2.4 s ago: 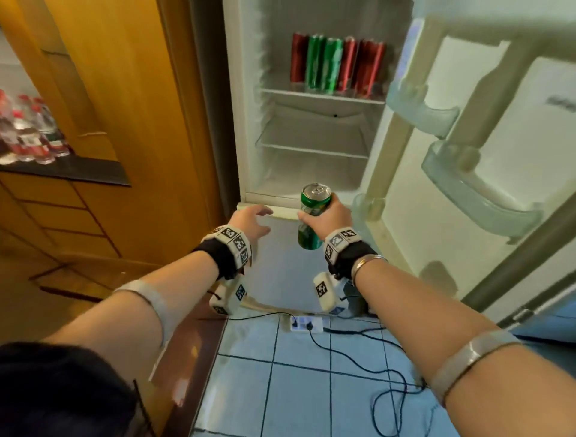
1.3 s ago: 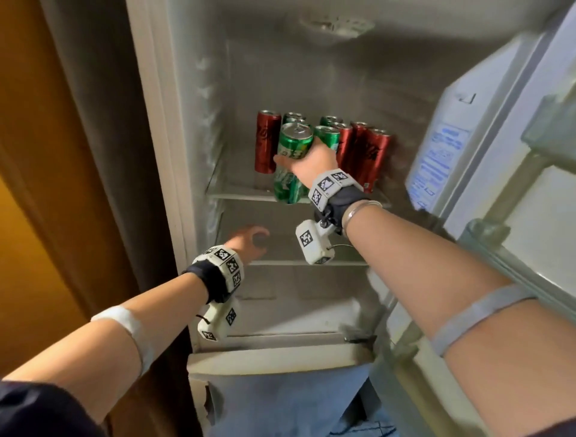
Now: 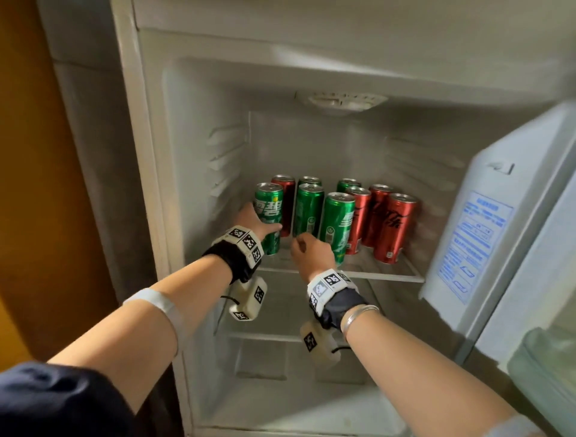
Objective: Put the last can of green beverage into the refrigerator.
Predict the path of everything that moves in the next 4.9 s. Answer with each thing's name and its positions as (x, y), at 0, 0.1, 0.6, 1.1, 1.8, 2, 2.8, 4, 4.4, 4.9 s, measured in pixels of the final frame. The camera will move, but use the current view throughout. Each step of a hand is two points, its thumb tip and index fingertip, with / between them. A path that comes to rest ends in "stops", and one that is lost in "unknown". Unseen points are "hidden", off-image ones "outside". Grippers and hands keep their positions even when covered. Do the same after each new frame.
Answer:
green soda can: (267, 217) (272, 213) (268, 185) (252, 176) (258, 167) stops
green soda can: (308, 213) (308, 213) (308, 213) (308, 213) (308, 213) (308, 213) (308, 213) (253, 215) (245, 222) (247, 219)
green soda can: (337, 227) (337, 227) (337, 227) (337, 227) (337, 227) (337, 227) (337, 227) (337, 227) (336, 227) (318, 223)
left hand: (282, 227)/(262, 210) (282, 227)/(266, 210) (265, 206)/(256, 202) (258, 199)/(241, 184) (300, 196)/(283, 178) (289, 198)/(272, 174) (260, 182)/(265, 166) (257, 204)/(249, 181) (248, 178)/(246, 176) (249, 190)/(250, 175)
right hand: (292, 238)/(294, 244) (292, 240)/(294, 246) (291, 242)/(289, 245) (293, 241)/(292, 244) (292, 245)/(291, 249) (292, 246)/(291, 249) (292, 248)/(291, 251) (300, 242)/(296, 244) (328, 226)/(348, 200) (306, 230)/(331, 216)

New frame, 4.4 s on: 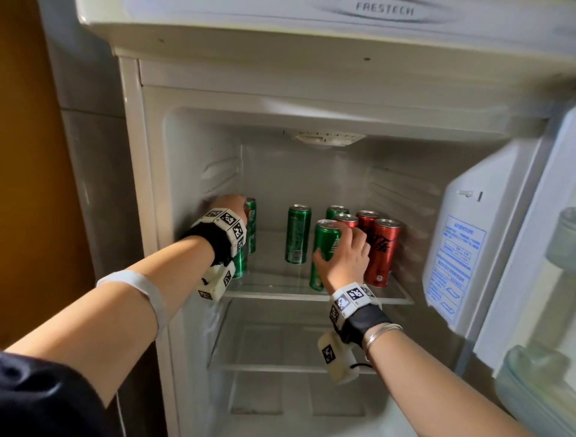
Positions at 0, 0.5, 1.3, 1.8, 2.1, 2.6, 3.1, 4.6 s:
green soda can: (238, 250) (239, 247) (233, 207) stops
green soda can: (325, 254) (307, 251) (263, 215) (249, 201) stops
green soda can: (298, 233) (298, 233) (298, 233) (298, 233) (294, 230) (269, 235) (262, 209) (262, 209)
red cola can: (347, 231) (347, 231) (347, 231) (347, 231) (347, 231) (347, 231) (347, 231) (255, 246)
left hand: (240, 208)/(238, 206) (241, 220)/(242, 206) (245, 219)/(242, 212) (248, 221)/(246, 216) (248, 214)/(246, 212) (243, 215)/(243, 201) (243, 216)/(244, 201) (240, 209)/(244, 212)
right hand: (318, 252)/(336, 227) (297, 257)/(321, 242) (261, 233)/(278, 217) (272, 223)/(274, 217) (293, 223)/(312, 198) (257, 231)/(268, 226) (269, 227)/(275, 220) (253, 246)/(268, 220)

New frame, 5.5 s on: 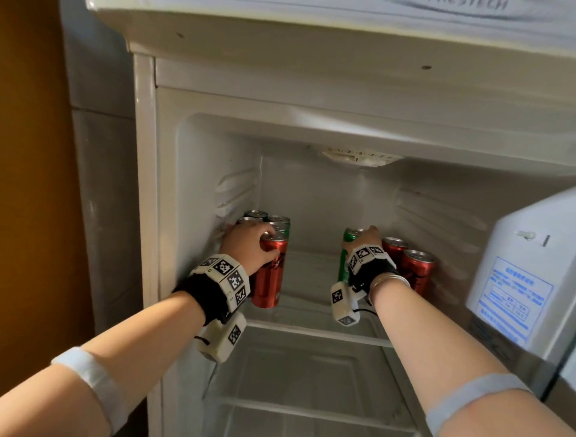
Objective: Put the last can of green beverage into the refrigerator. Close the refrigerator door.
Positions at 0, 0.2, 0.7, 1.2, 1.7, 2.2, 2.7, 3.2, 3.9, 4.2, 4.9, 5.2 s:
green soda can: (349, 254) (329, 252) (298, 247) (300, 223) (300, 223) (300, 223) (300, 223) (300, 223) (300, 223) (300, 223) (300, 223) hidden
red cola can: (393, 252) (393, 252) (393, 252) (369, 260) (347, 267) (289, 262) (290, 254) stops
red cola can: (415, 274) (415, 274) (415, 274) (415, 274) (415, 274) (415, 274) (415, 274) (408, 281) (303, 276) (294, 271) stops
left hand: (277, 252)/(276, 234) (278, 255)/(275, 233) (279, 254)/(274, 234) (277, 253)/(274, 233) (277, 253)/(273, 234) (277, 252)/(274, 233) (277, 252)/(273, 233) (277, 253)/(272, 235) (275, 239)/(271, 236) (276, 241)/(271, 236) (269, 273)/(271, 249) (254, 369)/(255, 337)
right hand: (344, 247)/(360, 231) (316, 243)/(332, 241) (286, 232)/(293, 240) (369, 250)/(376, 238) (347, 261)/(352, 247) (293, 258)/(309, 233) (324, 251)/(333, 232) (395, 276)/(429, 254) (297, 268)/(318, 249) (287, 266)/(311, 243) (311, 295)/(328, 282) (324, 372)/(330, 351)

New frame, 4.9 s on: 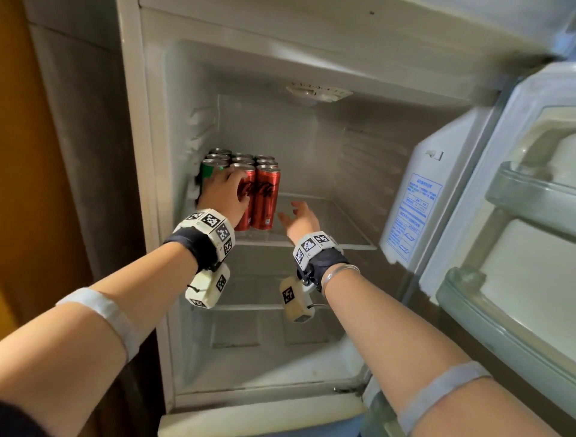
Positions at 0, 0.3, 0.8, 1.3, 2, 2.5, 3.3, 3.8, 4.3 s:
white refrigerator door: (513, 261) (513, 261) (513, 261) (513, 261) outside outside (366, 346) (339, 271) (341, 253)
left hand: (246, 195)/(245, 176) (246, 259)/(242, 240) (284, 421)/(277, 381) outside outside outside outside (75, 428)/(77, 390) (135, 346)/(137, 321)
right hand: (280, 213)/(292, 204) (296, 259)/(298, 247) (365, 394)/(357, 367) unknown

